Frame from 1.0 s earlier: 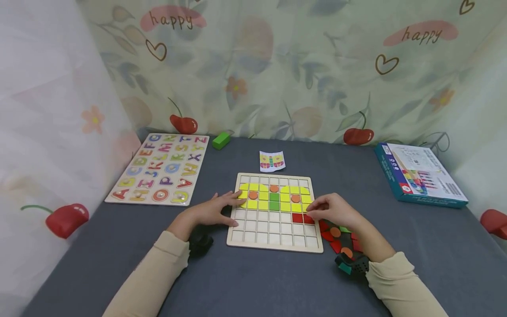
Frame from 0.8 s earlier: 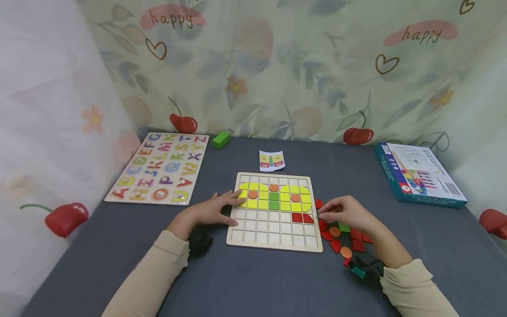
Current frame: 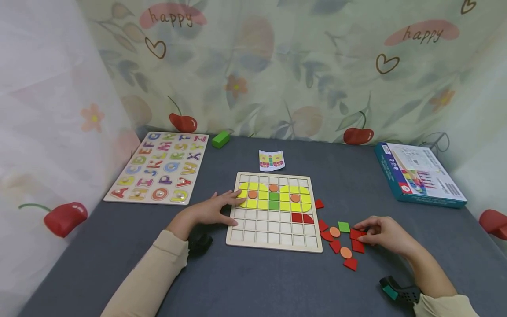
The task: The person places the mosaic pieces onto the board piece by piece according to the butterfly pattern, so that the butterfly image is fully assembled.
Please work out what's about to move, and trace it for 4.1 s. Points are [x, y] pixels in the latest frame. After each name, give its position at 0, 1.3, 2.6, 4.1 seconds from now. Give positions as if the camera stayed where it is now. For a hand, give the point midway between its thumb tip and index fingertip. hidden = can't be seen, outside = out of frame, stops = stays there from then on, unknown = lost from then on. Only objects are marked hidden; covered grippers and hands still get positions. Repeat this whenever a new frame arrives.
red square tile: [357, 234] [324, 218] [285, 216] [285, 217]
right hand: [352, 231] [322, 212] [286, 213] [340, 223]

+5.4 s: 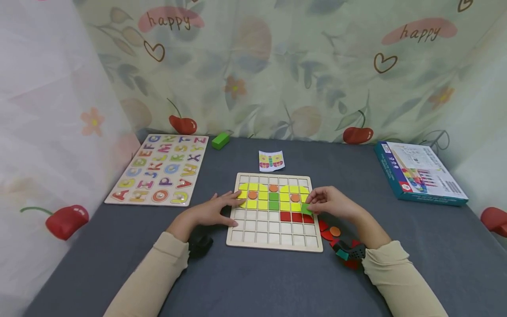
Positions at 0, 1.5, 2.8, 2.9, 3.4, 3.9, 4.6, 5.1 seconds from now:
green square tile: [307, 209] [274, 215] stops
red square tile: [356, 244] [356, 244] [356, 244] [356, 244] [359, 245] [356, 242] [337, 223] [305, 212]
right hand: [305, 204] [276, 212] [348, 229] [351, 232] [354, 240] [352, 239] [332, 223] [302, 212]

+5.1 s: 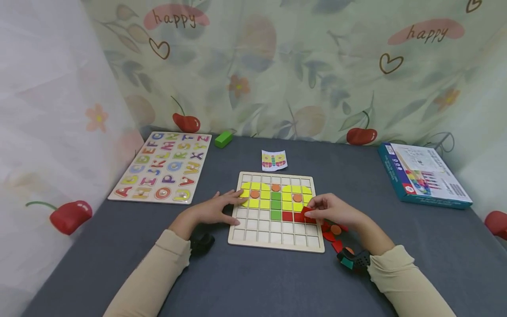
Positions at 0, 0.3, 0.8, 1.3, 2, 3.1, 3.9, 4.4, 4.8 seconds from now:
red square tile: [307, 212] [288, 206] [268, 207] [265, 214] stops
red square tile: [345, 224] [345, 224] [345, 224] [345, 224] [345, 224] [345, 224] [344, 224] [332, 215] [305, 206]
right hand: [304, 212] [285, 205] [265, 203] [264, 208] [274, 215] [335, 219] [341, 222] [329, 210] [304, 202]

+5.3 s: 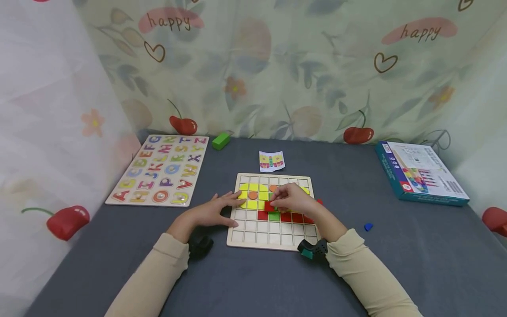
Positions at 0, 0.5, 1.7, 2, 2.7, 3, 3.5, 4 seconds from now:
red square tile: [270, 207] [258, 211] [251, 215] stops
right hand: [270, 202] [258, 205] [259, 209] [276, 209] [313, 212] [318, 219] [320, 223] [318, 215]

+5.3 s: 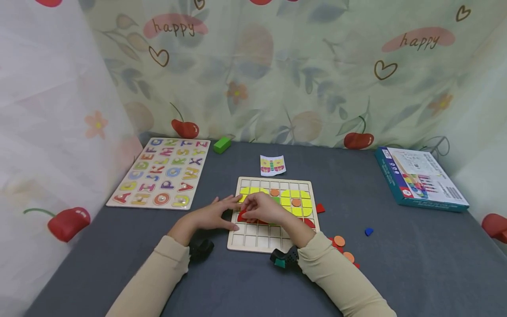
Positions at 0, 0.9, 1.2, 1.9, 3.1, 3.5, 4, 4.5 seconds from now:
red quarter-circle tile: [328, 241] [328, 241] [328, 241] [329, 242] [293, 225] [257, 225] [241, 227] [239, 226]
right hand: [242, 211] [259, 211] [289, 206] [326, 231] [291, 219] [259, 219] [244, 222] [241, 227]

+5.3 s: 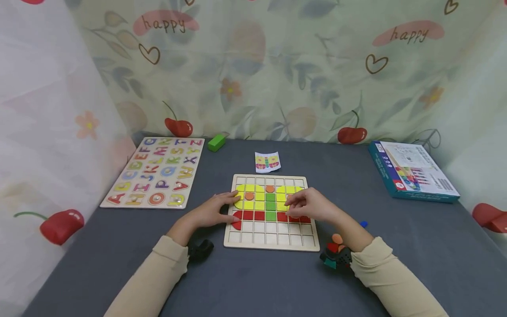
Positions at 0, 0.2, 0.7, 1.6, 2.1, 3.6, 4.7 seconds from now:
orange round tile: [337, 239] [337, 239] [337, 239] [336, 235] [313, 224] [248, 225] [247, 225]
right hand: [285, 209] [299, 210] [327, 225] [332, 229] [310, 217] [250, 216] [289, 219]

